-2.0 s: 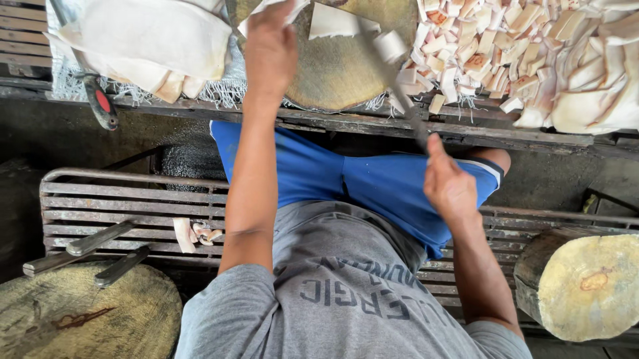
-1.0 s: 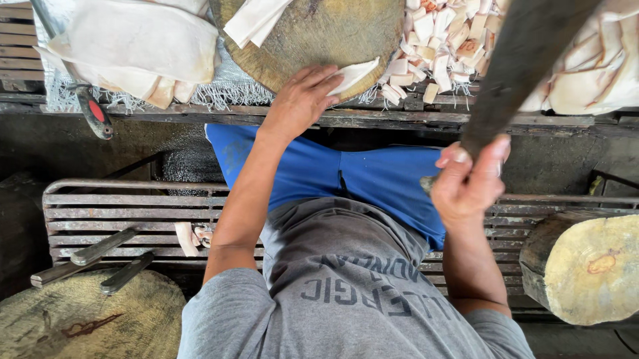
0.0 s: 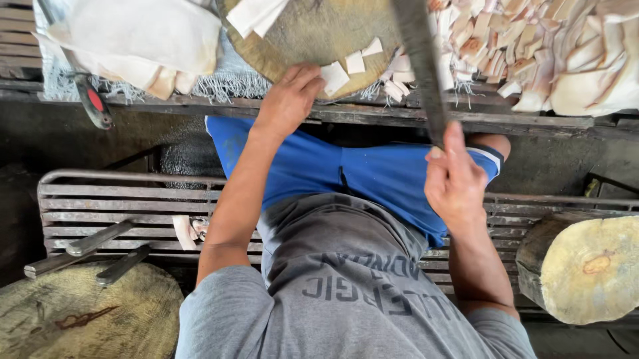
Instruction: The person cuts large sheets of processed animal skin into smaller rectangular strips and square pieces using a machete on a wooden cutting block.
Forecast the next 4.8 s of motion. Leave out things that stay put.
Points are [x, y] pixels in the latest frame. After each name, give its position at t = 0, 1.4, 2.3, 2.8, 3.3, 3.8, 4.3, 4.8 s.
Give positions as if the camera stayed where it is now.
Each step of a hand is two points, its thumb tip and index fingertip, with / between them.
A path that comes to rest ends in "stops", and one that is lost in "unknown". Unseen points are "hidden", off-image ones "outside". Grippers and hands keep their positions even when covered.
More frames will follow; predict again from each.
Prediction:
long steel machete: [424, 70] [445, 59] [409, 70] [409, 64] [424, 62] [454, 68] [451, 74] [375, 71]
white skin strip: [253, 12] [272, 9] [351, 71] [348, 74] [344, 71] [340, 71] [333, 74] [346, 68]
white skin strip: hidden hidden [261, 15] [261, 15] [261, 15] [261, 15] [261, 15] [271, 6]
left hand: [311, 95]/[320, 81] [241, 6]/outside [326, 86]/[339, 54] [324, 98]/[322, 67] [330, 92]/[323, 59] [332, 89]/[323, 58] [327, 89]/[312, 55] [273, 33]/outside
right hand: [439, 156]/[458, 128] [449, 124]/[463, 93] [417, 141]/[430, 110] [418, 142]/[432, 115] [423, 141]/[442, 120] [433, 146]/[463, 124] [430, 157]/[457, 135] [413, 169]/[421, 140]

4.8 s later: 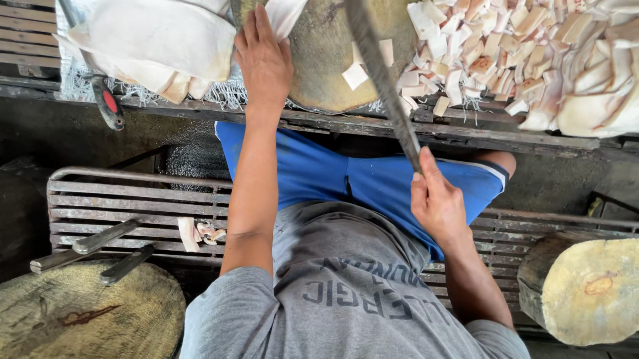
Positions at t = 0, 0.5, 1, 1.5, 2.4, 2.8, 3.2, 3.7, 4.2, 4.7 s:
long steel machete: [382, 80] [460, 54] [429, 78] [424, 74] [457, 86] [384, 78] [347, 81] [359, 94] [409, 62] [373, 67]
white skin strip: [284, 15] [287, 10] [353, 72] [351, 75] [337, 72] [334, 77] [332, 79] hidden hidden hidden
white skin strip: [288, 20] [288, 20] [288, 20] [288, 20] [288, 20] [288, 20] [288, 20] [295, 2] [356, 71] [351, 80]
left hand: [284, 40]/[255, 5] [281, 22]/[271, 19] [335, 75]/[334, 65] [328, 84]/[327, 73] [325, 77]/[321, 70] [324, 80]/[319, 75] [314, 74]/[307, 64] [294, 26]/outside [333, 97]/[335, 69] [322, 104]/[321, 72]
right hand: [418, 177]/[427, 148] [463, 119]/[478, 86] [435, 153]/[450, 120] [423, 151]/[442, 123] [444, 161]/[468, 135] [417, 162]/[425, 131] [394, 163]/[394, 131] [408, 171]/[410, 142] [428, 143]/[438, 112] [413, 153]/[417, 122]

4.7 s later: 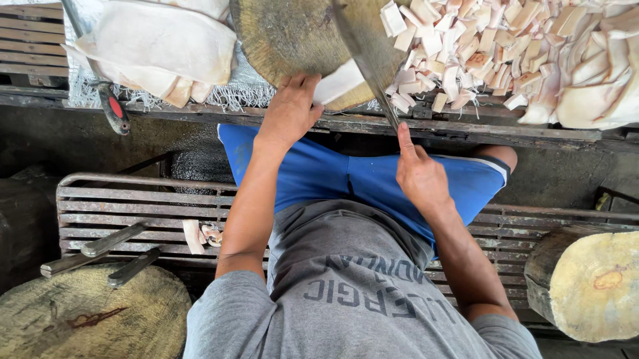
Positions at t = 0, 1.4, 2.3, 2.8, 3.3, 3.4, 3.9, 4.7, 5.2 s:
long steel machete: [365, 68] [449, 82] [343, 78] [356, 59] outside outside [351, 25] [330, 35] [416, 51]
large pale skin sheet: [162, 41] [162, 41] [162, 41] [162, 41] [162, 41] [162, 41] [146, 20] [163, 40] [317, 56]
left hand: [317, 106]/[315, 74] [325, 105]/[321, 76] [318, 103]/[315, 79] [313, 81]/[305, 68] outside outside [218, 15]/outside [156, 8]/[158, 16] [293, 60]/[290, 55]
right hand: [409, 152]/[412, 121] [437, 161]/[457, 135] [395, 166]/[396, 134] [421, 132]/[416, 107] [503, 25]/outside [490, 38]/outside [364, 91]/[367, 59] [346, 103]/[349, 69] [415, 123]/[431, 85]

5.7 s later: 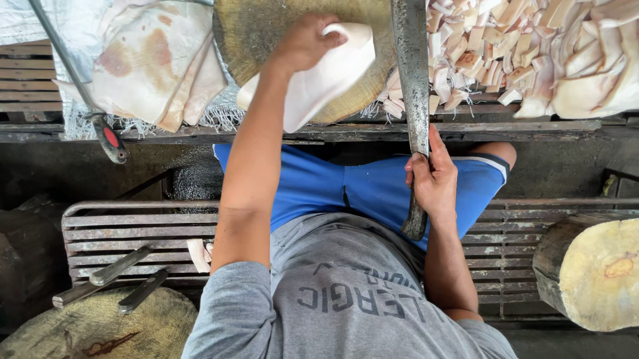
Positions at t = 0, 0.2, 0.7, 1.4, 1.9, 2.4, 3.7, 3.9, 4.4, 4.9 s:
long steel machete: [414, 80] [411, 81] [372, 70] [368, 73] [377, 78] [368, 78] [332, 87] [432, 87] [330, 89] [382, 67]
large pale skin sheet: [319, 78] [323, 84] [309, 79] [300, 97] [297, 97] [295, 96] [290, 105] [290, 100] [282, 114] [307, 78]
left hand: [344, 43]/[339, 30] [355, 57]/[345, 36] [269, 115]/[233, 109] [261, 107]/[248, 100] [256, 111]/[243, 104] [257, 112]/[241, 105] [265, 109]/[253, 99] [262, 108]/[250, 97] [262, 111]/[247, 98] [291, 79]/[277, 63]
right hand: [417, 157]/[430, 123] [415, 159]/[427, 125] [400, 149]/[405, 119] [406, 146]/[404, 116] [404, 153]/[411, 121] [403, 152]/[410, 121] [375, 160]/[372, 127] [427, 163]/[455, 135] [381, 169]/[376, 133] [402, 130]/[406, 96]

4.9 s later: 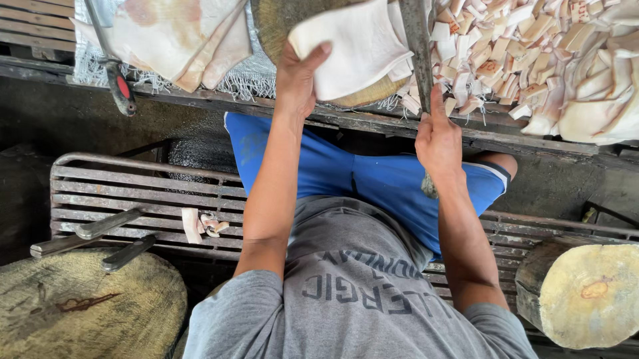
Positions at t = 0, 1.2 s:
long steel machete: [419, 52] [395, 57]
large pale skin sheet: [347, 48] [325, 66]
left hand: [327, 47]/[314, 30] [311, 69]/[297, 56]
right hand: [427, 120]/[438, 86] [412, 139]/[422, 103]

